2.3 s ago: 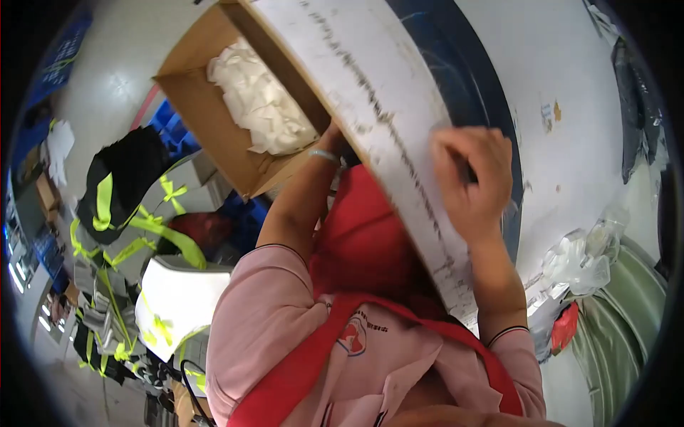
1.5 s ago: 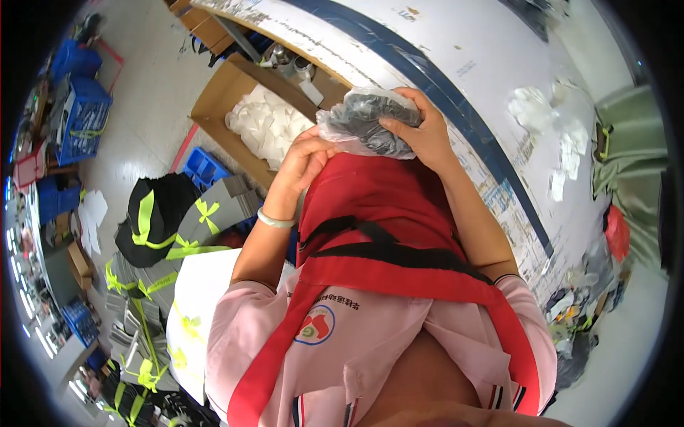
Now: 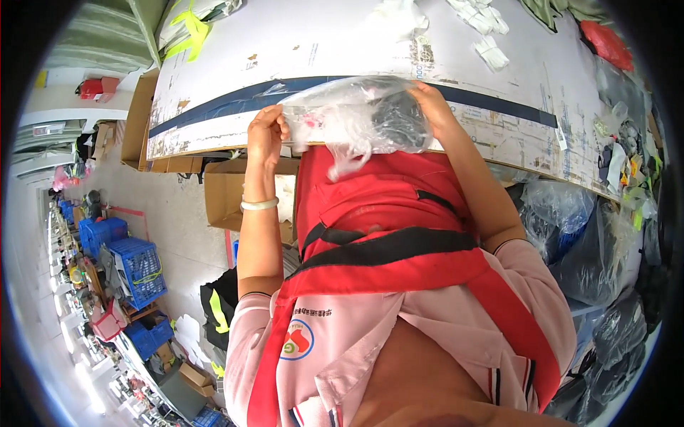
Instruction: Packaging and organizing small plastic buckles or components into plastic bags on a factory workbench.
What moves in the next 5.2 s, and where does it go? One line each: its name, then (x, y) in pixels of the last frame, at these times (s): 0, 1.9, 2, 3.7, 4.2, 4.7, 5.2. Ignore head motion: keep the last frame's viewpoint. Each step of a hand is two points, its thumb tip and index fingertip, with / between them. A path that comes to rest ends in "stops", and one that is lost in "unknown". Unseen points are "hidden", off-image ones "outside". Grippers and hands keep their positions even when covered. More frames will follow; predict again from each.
black plastic bag: (400, 122) (304, 110) (308, 111) (221, 73) (239, 90) (153, 167) (230, 147)
clear bag with red print: (347, 117) (355, 63) (355, 63) (355, 63) (355, 63) (329, 80) (307, 119)
left hand: (277, 107)/(280, 110) (276, 107)/(274, 97) (277, 107)/(273, 95) (202, 128)/(201, 120) (168, 141)/(168, 132) (135, 185)/(128, 170) (296, 149)/(297, 145)
right hand: (407, 84)/(398, 84) (322, 108)/(314, 84) (324, 103)/(321, 84) (276, 102)/(267, 93) (311, 115)/(304, 98) (366, 71)/(361, 61) (326, 110)/(310, 104)

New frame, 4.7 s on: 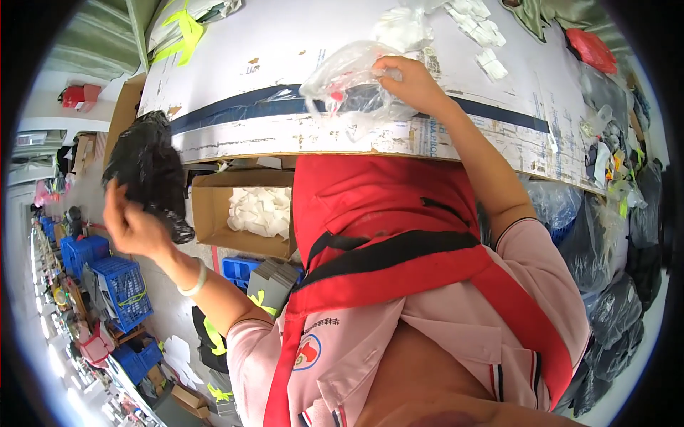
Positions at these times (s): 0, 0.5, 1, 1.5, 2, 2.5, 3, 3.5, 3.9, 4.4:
black plastic bag: (150, 174) (238, 154) (180, 141) (212, 114) (221, 78) (226, 71) (228, 76) (228, 80) (219, 83) (206, 100)
clear bag with red print: (353, 85) (333, 125) (314, 66) (306, 65) (336, 32) (328, 33) (326, 33) (322, 32) (317, 32) (306, 50)
left hand: (129, 195)/(121, 177) (310, 157)/(311, 153) (208, 140)/(214, 133) (251, 123)/(257, 124) (255, 79)/(265, 78) (257, 84)/(265, 83) (261, 85)/(270, 85) (270, 85)/(277, 85) (274, 77)/(278, 80) (265, 70)/(273, 75)
right hand: (385, 79)/(379, 69) (347, 117)/(331, 110) (388, 29)/(369, 14) (354, 72)/(342, 55) outside outside outside outside outside outside

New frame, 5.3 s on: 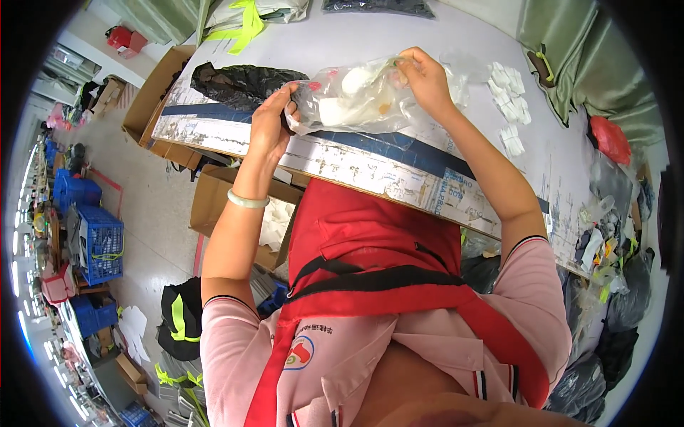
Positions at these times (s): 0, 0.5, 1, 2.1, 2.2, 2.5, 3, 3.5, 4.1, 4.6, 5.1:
black plastic bag: (242, 88) (243, 95) (237, 122) (235, 138) (232, 139) (230, 139) (234, 135) (286, 99) (264, 87) (330, 17) (430, 105)
clear bag with red print: (331, 105) (356, 104) (368, 99) (342, 101) (341, 102) (341, 101) (346, 101) (365, 83) (388, 95) (441, 110) (559, 139)
clear bag of label rolls: (355, 96) (368, 108) (366, 98) (337, 102) (335, 103) hidden hidden hidden hidden hidden hidden
small clear bag of white pieces: (457, 83) (457, 83) (452, 88) (377, 34) (372, 42) (341, 77) (361, 89) hidden hidden hidden hidden
left hand: (287, 90)/(299, 86) (315, 77)/(327, 71) (297, 85)/(310, 80) (294, 85)/(301, 70) (295, 85)/(302, 69) (295, 84)/(302, 68) (299, 80)/(305, 62) (302, 41)/(310, 31) (340, 38)/(340, 26) (409, 37)/(402, 14) (456, 52)/(459, 52)
right hand: (398, 61)/(395, 62) (361, 114)/(356, 98) (459, 76)/(473, 83) (368, 52)/(368, 55) (360, 70)/(362, 70) (352, 106)/(360, 101) (385, 100)/(370, 82) (413, 9)/(406, 7) (350, 45)/(350, 40) (372, 52)/(372, 50) (543, 71)/(529, 77)

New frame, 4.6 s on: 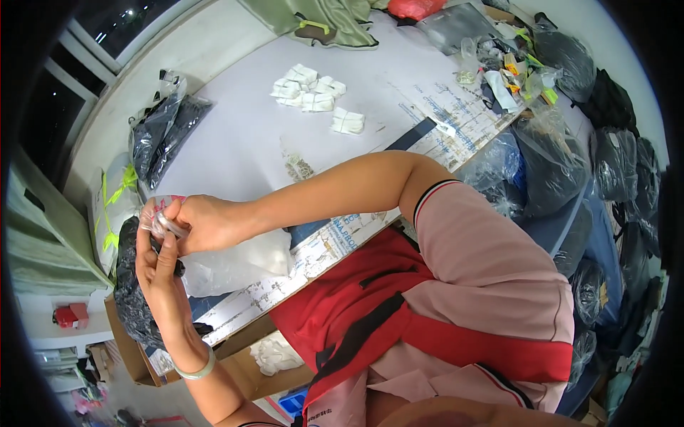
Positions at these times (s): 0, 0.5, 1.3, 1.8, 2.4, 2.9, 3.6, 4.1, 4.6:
black plastic bag: (135, 283) (233, 243) (263, 197) (252, 201) (246, 210) (139, 226) (241, 191) (262, 192) (262, 195)
clear bag with red print: (230, 258) (309, 152) (402, 56) stops
left hand: (169, 233)/(157, 205) (202, 185)/(211, 169) (228, 173)/(238, 162) (310, 212)/(275, 178) (227, 272)/(225, 259) (155, 239)/(133, 230) (186, 227)/(185, 213) (207, 230)/(203, 213) (215, 226)/(210, 210)
right hand: (175, 255)/(176, 247) (253, 100)/(254, 121) (394, 25)/(396, 18) (279, 180)/(275, 185) (289, 159)/(283, 168) (253, 134)/(257, 129) (285, 143)/(283, 130) (342, 125)/(343, 97) (344, 135)/(338, 107)

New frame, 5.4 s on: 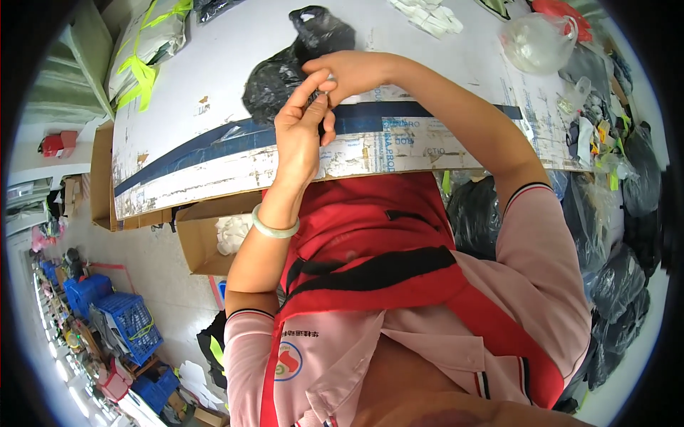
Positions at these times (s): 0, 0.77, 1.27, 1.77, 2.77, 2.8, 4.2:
black plastic bag: (291, 69) (328, 89) (359, 98) (363, 101) (364, 78) (368, 76) (357, 93)
stack of white labels: hidden (303, 76) (339, 84) (351, 94) (372, 63) (372, 63) hidden
stack of white labels: (438, 23) (438, 23) (438, 23) (438, 23) (428, 16) (434, 19) (341, 82)
left hand: (323, 97)/(325, 75) (301, 129)/(296, 96) (273, 128)/(255, 87) (310, 124)/(322, 112) (310, 123)/(317, 104) (311, 121)/(319, 102) (315, 139)/(327, 125)
right hand: (326, 108)/(316, 84) (294, 86)/(301, 69) (343, 105)/(334, 69) (351, 112)/(345, 83) (422, 32)/(418, 19) (428, 32)/(430, 15) (336, 97)/(348, 71)

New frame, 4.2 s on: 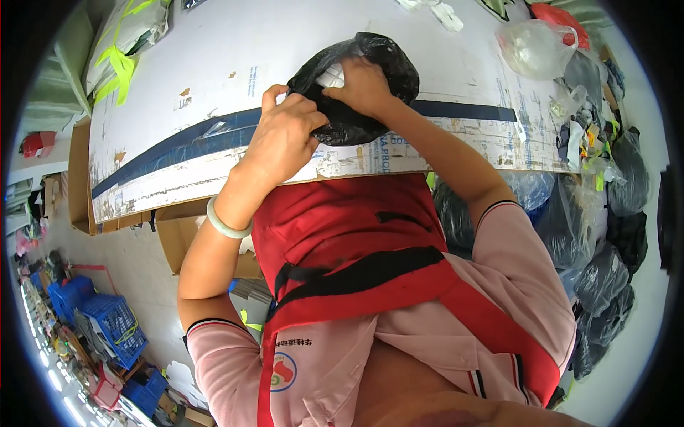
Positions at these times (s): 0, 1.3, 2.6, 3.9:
stack of white labels: (447, 16) (362, 100) hidden hidden
left hand: (307, 139)/(321, 124) (303, 120)/(291, 90) (278, 88)/(280, 73) (282, 94)/(283, 81)
right hand: (327, 92)/(341, 64) (372, 117)/(357, 75) outside (392, 3)/outside

